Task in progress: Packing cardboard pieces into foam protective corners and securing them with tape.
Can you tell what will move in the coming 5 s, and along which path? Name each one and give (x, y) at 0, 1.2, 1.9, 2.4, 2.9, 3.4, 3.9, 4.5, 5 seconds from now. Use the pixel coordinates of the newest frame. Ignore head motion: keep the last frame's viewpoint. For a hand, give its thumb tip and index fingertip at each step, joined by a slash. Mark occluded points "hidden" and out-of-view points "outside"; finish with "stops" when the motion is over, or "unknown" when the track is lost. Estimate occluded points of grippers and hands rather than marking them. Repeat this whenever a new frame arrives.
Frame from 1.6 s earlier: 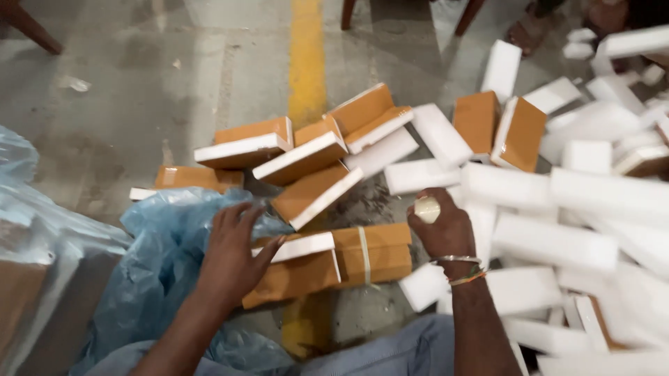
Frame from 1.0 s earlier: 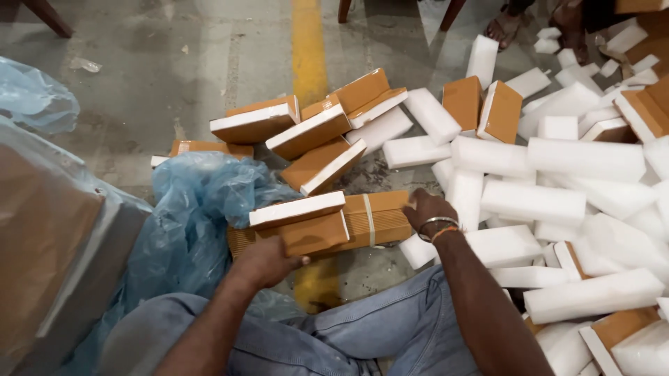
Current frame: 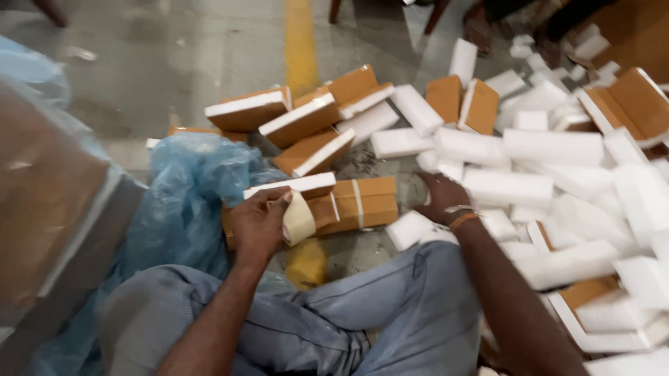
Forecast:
roll of clear packing tape: (297, 218) (261, 292) (258, 254) (269, 245) (263, 231) (265, 228) (271, 243) (266, 237) (338, 214)
L-shaped cardboard and foam corner protector: (303, 201) (303, 201) (291, 187) (292, 188) (308, 185) (309, 182) stops
white foam block: (491, 226) (454, 179) (291, 209) (297, 208) (308, 206) (309, 203) (308, 201) stops
left hand: (288, 197)/(287, 193) (240, 208)/(243, 211) (255, 221)/(251, 220) (265, 213)/(264, 219) (266, 205)/(265, 207) (262, 202)/(263, 204) (258, 213)/(253, 216) (247, 209)/(245, 214) (254, 190)/(254, 197)
right hand: (410, 213)/(413, 174) (451, 190)/(473, 157) (313, 196)/(328, 177) (322, 188)/(329, 187) (331, 192)/(347, 198) (327, 189)/(352, 193) (327, 185)/(353, 193) (328, 186)/(359, 180) (335, 214)/(339, 204)

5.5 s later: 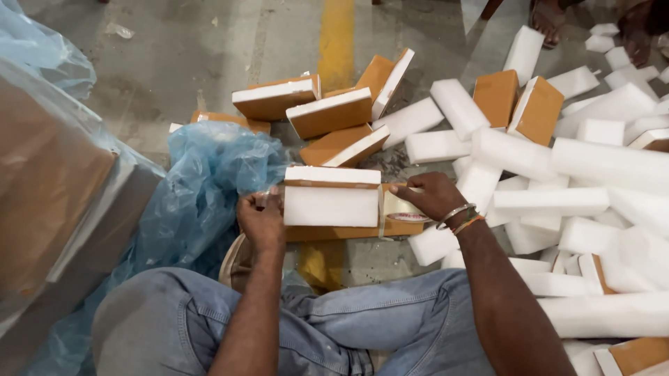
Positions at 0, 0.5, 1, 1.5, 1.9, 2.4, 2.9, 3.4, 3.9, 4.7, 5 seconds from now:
roll of clear packing tape: (406, 207) (389, 208) (401, 214) (401, 214) (401, 214) (418, 199) (419, 208) (413, 205) (365, 190) (319, 249) (333, 242)
L-shaped cardboard and foam corner protector: (332, 184) (332, 184) (334, 183) (340, 186) (340, 183) (343, 181) (351, 170) (368, 169) (340, 186) (258, 169) (288, 185)
white foam block: (331, 207) (333, 207) (334, 205) (338, 210) (340, 210) (347, 208) (354, 200) (362, 182) (310, 176) (284, 217) (308, 224)
left hand: (272, 187)/(266, 196) (285, 192)/(275, 196) (305, 187)/(293, 193) (313, 188)/(303, 185) (316, 189)/(310, 188) (314, 187)/(309, 178) (319, 185)/(326, 200) (367, 222)/(331, 178) (339, 197)/(313, 184) (243, 169)/(256, 167) (266, 180)/(293, 172)
right hand: (392, 190)/(411, 199) (376, 201)/(394, 191) (371, 202)/(384, 171) (373, 203)/(382, 179) (385, 189)/(394, 165) (408, 165)/(414, 179) (417, 158)/(409, 175) (428, 152)/(413, 154) (376, 155)/(361, 155) (324, 233)/(317, 241) (329, 227)/(323, 231)

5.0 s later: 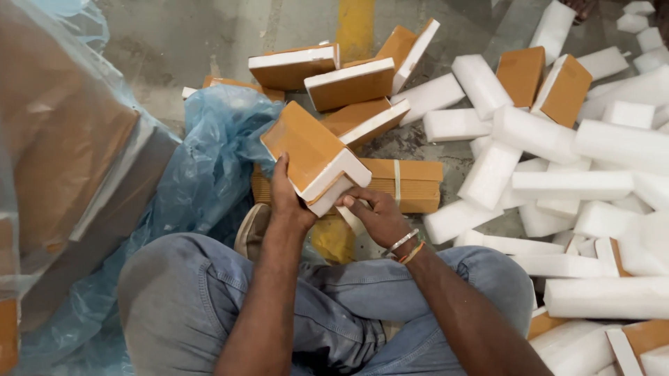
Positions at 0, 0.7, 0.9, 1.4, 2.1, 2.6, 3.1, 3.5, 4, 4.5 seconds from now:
roll of clear packing tape: (353, 214) (403, 190) (397, 190) (374, 216) (391, 203) (391, 199) (399, 214) (420, 217) (438, 208) (430, 199)
L-shaped cardboard and foam corner protector: (311, 154) (363, 143) (353, 143) (321, 150) (345, 163) (343, 155) (341, 158) (343, 155) (340, 162) (337, 155)
white foam block: (329, 195) (361, 170) (349, 163) (301, 174) (336, 185) (327, 173) (323, 175) (325, 173) (329, 181) (339, 181)
left hand: (284, 153)/(311, 146) (366, 193)/(331, 132) (366, 184)/(327, 142) (266, 144)/(282, 148) (329, 180)/(306, 178) (381, 187)/(395, 174) (385, 192)/(384, 189) (380, 190)/(385, 187) (386, 201)/(385, 188) (311, 158)/(303, 137)
right hand: (346, 202)/(339, 206) (397, 158)/(386, 162) (398, 158)/(385, 158) (365, 196)/(360, 200) (375, 198)/(384, 197) (381, 191)/(402, 177) (389, 198)/(395, 205) (406, 217)/(412, 220) (419, 191)/(424, 195) (412, 185)/(414, 190)

